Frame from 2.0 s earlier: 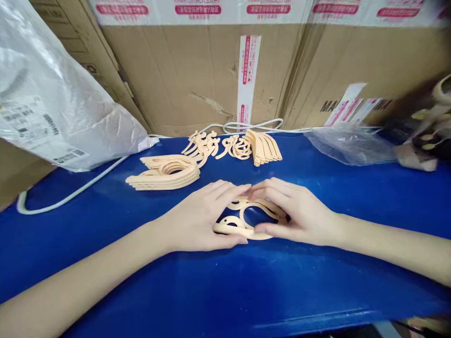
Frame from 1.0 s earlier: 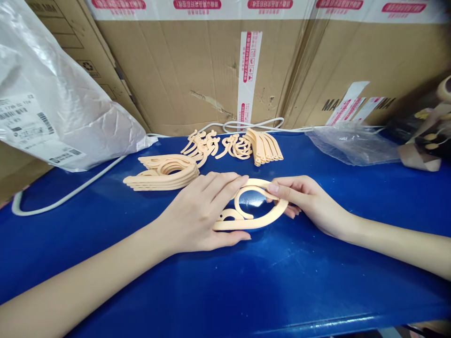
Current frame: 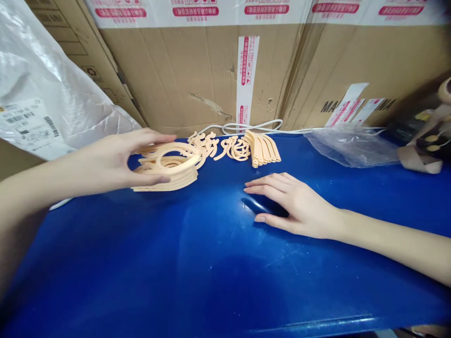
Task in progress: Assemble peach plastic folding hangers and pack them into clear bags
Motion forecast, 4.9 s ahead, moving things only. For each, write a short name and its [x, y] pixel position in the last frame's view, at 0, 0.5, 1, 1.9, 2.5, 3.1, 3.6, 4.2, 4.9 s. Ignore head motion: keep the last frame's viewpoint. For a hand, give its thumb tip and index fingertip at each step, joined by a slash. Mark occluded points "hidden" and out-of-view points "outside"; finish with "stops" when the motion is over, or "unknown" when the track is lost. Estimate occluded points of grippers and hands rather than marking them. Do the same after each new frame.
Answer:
folded peach plastic hanger: [168, 160] [163, 165] stops
left hand: [175, 176]/[176, 140] [163, 176]/[164, 145] [167, 176]/[167, 144] [156, 186]/[160, 142] [143, 164]/[147, 154] [150, 161]/[148, 154] [151, 163]/[148, 155] [153, 164]/[146, 165] [182, 164]/[191, 137]

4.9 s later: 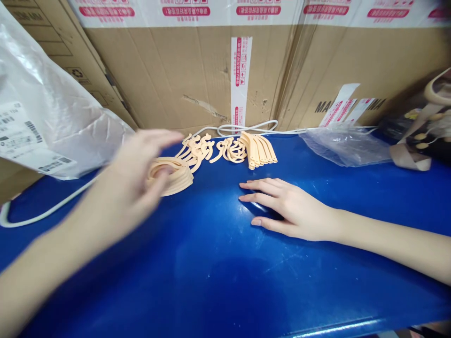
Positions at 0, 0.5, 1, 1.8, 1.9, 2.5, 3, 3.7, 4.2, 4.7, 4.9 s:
curved peach hanger arm: hidden hidden [268, 149] [286, 129] [279, 137] [250, 217] [246, 217] [248, 219] stops
curved peach hanger arm: hidden hidden [272, 148] [287, 125] [280, 133] [249, 212] [246, 212] [242, 213] [247, 213] stops
left hand: [175, 171]/[184, 142] [239, 214]/[240, 188] [237, 216]/[237, 190] [235, 217]/[235, 191] [235, 215]/[235, 184] [237, 221]/[230, 217] stops
right hand: [253, 223]/[240, 202] [261, 191]/[255, 183] [264, 147]/[266, 140] [283, 132]/[288, 124] [279, 144]/[283, 132] [252, 221]/[256, 217] [249, 221]/[256, 216] [245, 210]/[253, 206] [235, 154]/[238, 157] [231, 152]/[235, 154] [227, 159]/[228, 161]

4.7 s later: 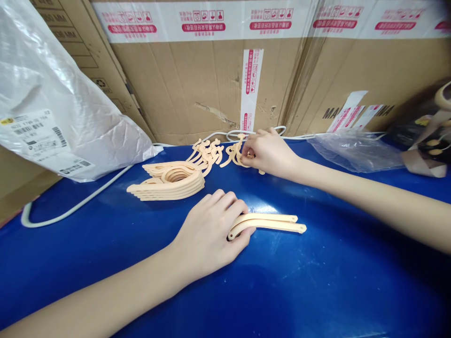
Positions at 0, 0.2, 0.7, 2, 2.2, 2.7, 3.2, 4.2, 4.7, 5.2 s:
peach plastic hanger hook: [241, 158] [238, 160] [227, 183] [224, 200] stops
peach hanger clip connector piece: hidden hidden hidden hidden hidden hidden hidden [260, 189] [273, 180] [270, 184]
left hand: [252, 226]/[245, 221] [251, 226]/[244, 220] [225, 196]/[229, 198] [209, 145]/[194, 145] [215, 154]/[198, 152] [215, 147]/[205, 151] [224, 154]/[212, 151] [274, 182]/[260, 177] [271, 191]/[267, 184] [262, 210]/[263, 198]
right hand: [244, 156]/[247, 158] [241, 163]/[242, 165] [234, 196]/[238, 197] [245, 201]/[249, 200] [264, 198]/[267, 201] [268, 197]/[268, 200] [269, 196]/[267, 197] [282, 170]/[277, 161] [285, 164]/[282, 167] [278, 172]/[273, 170]

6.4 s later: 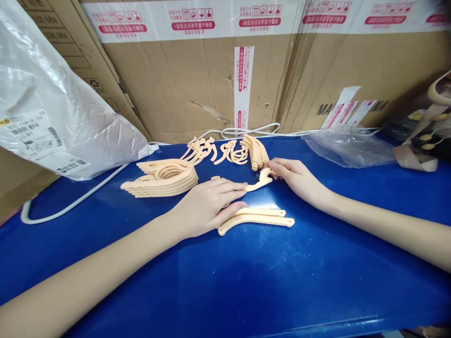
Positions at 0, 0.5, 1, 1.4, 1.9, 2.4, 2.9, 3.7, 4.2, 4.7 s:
peach plastic hanger hook: [216, 178] [216, 178] [216, 178] [216, 178] [216, 178] [216, 178] [221, 198] [265, 231] [261, 209] [272, 173]
peach hanger clip connector piece: [261, 181] [259, 183] [259, 184] [259, 186] [259, 187] [258, 187] [257, 187] [247, 189] stops
left hand: [244, 205]/[250, 196] [245, 204]/[247, 198] [244, 204]/[246, 200] [239, 197]/[247, 195] [239, 197]/[247, 195] [227, 194]/[227, 193] [214, 199]/[214, 204] [254, 268]/[258, 261] [242, 236]/[238, 239] [239, 232]/[225, 232]
right hand: [268, 163]/[268, 177] [262, 170]/[257, 174] [264, 175]/[259, 174] [265, 176]/[259, 178] [265, 177]/[260, 176] [267, 176]/[260, 174] [266, 181]/[261, 185] [262, 220]/[249, 223] [267, 194]/[262, 195] [267, 175]/[269, 179]

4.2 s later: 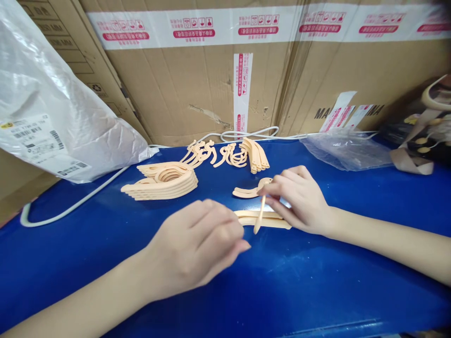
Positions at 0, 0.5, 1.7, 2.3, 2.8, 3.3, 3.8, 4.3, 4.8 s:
curved peach hanger arm: [255, 223] [256, 223] [213, 215] [222, 211] [232, 209] [234, 210] [238, 212] stops
peach plastic hanger hook: [260, 212] [271, 177] [263, 180] [263, 184] [262, 182] [261, 184] stops
left hand: [241, 239]/[237, 242] [238, 235]/[225, 235] [237, 224]/[221, 221] [230, 213]/[227, 217] [233, 215]/[233, 216] [233, 217]/[234, 213] [230, 216]/[236, 209] [231, 216]/[234, 212] [236, 219]/[235, 211]
right hand: [266, 198]/[261, 198] [266, 178]/[268, 182] [257, 190]/[260, 194] [255, 195]/[258, 188] [257, 191]/[255, 173] [256, 194]/[251, 177] [254, 195]/[251, 178] [254, 195]/[249, 180] [253, 196]/[245, 172]

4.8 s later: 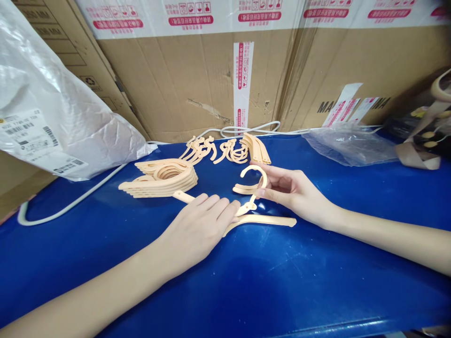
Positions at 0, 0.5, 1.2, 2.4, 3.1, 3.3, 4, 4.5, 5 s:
curved peach hanger arm: [240, 210] [239, 209] [238, 210] [239, 212] [213, 221] [223, 210] [206, 231] [204, 234] [206, 244]
peach plastic hanger hook: [262, 183] [264, 183] [264, 183] [265, 186] [264, 193] [240, 179] [234, 182] [232, 185] [238, 192]
left hand: [237, 217]/[236, 209] [238, 217]/[236, 207] [238, 218]/[237, 206] [236, 217]/[236, 211] [237, 216]/[235, 221] [236, 212]/[231, 213] [237, 204]/[237, 206] [234, 203]/[236, 205] [239, 213]/[239, 217]
right hand: [255, 193]/[246, 168] [256, 193]/[247, 168] [257, 193]/[245, 164] [257, 198]/[243, 170] [254, 210]/[243, 178] [251, 218]/[242, 193] [261, 211]/[250, 216] [252, 222]/[256, 218] [253, 228]/[262, 220]

